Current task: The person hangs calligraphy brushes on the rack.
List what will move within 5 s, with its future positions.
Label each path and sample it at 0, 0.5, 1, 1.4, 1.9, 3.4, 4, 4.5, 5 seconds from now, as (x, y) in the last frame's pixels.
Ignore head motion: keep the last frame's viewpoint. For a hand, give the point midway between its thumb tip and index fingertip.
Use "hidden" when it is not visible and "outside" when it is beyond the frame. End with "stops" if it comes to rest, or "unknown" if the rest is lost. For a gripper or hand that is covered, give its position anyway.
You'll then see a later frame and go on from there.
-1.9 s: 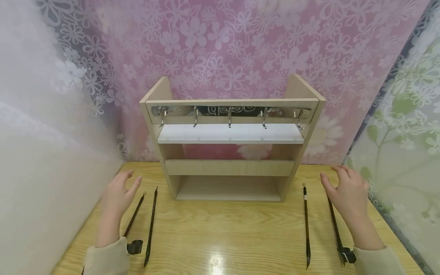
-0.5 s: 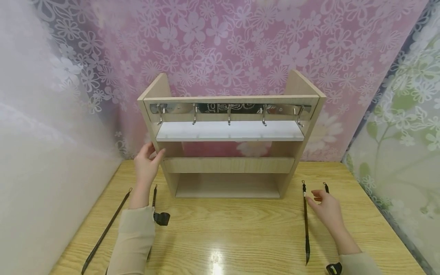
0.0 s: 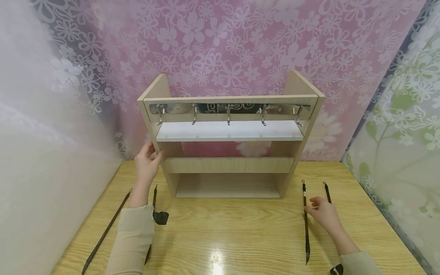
brown calligraphy brush with white label: (306, 222) (306, 222) (306, 223) (306, 223) (306, 222) (312, 192) (307, 184) (305, 182) (302, 180)
right hand: (312, 204) (310, 206) (310, 208) (309, 210) (309, 210) (316, 187) (310, 180) (308, 178) (305, 176)

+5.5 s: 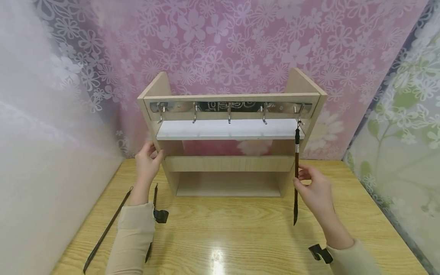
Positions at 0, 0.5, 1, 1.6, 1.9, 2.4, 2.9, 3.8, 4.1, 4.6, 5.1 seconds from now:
brown calligraphy brush with white label: (296, 175) (286, 165) (287, 162) stops
right hand: (300, 172) (290, 168) (290, 164) (290, 164) (297, 167) (312, 176) (324, 184) (334, 200) (334, 206) (335, 211) (334, 214)

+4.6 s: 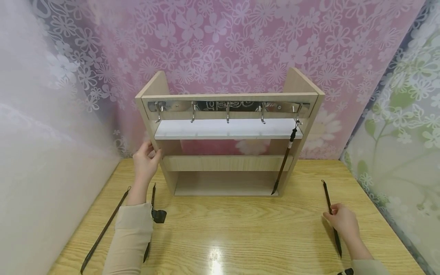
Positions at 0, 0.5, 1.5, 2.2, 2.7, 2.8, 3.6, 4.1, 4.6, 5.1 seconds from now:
black calligraphy brush: (332, 218) (327, 218) hidden (322, 207) (319, 195) (319, 191) (315, 181) (300, 175) (284, 170) (277, 169)

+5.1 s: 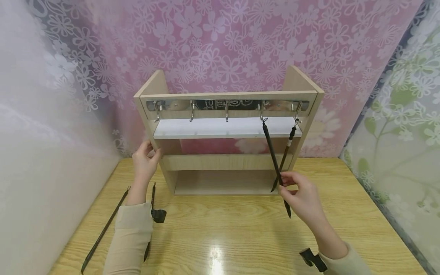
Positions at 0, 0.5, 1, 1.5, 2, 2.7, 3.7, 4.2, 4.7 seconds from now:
black calligraphy brush: (276, 168) (276, 169) (276, 169) (276, 168) (274, 167) (263, 163) (256, 156) stops
right hand: (284, 182) (284, 182) (283, 181) (283, 180) (281, 179) (268, 177) (259, 167) stops

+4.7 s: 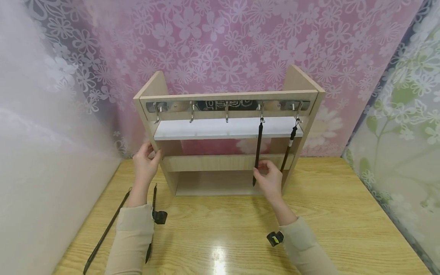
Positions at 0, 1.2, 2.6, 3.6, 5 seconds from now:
left hand: (164, 146) (164, 146) (165, 146) (162, 155) (155, 196)
right hand: (260, 167) (278, 159) (303, 140) stops

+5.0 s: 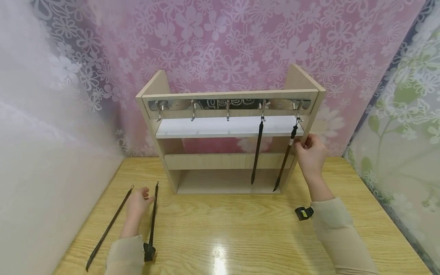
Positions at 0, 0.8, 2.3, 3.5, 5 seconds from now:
dark brown calligraphy brush: (153, 220) (151, 217) (146, 200) (164, 180) (209, 167)
left hand: (157, 193) (158, 205) (151, 190) (170, 176) (214, 164)

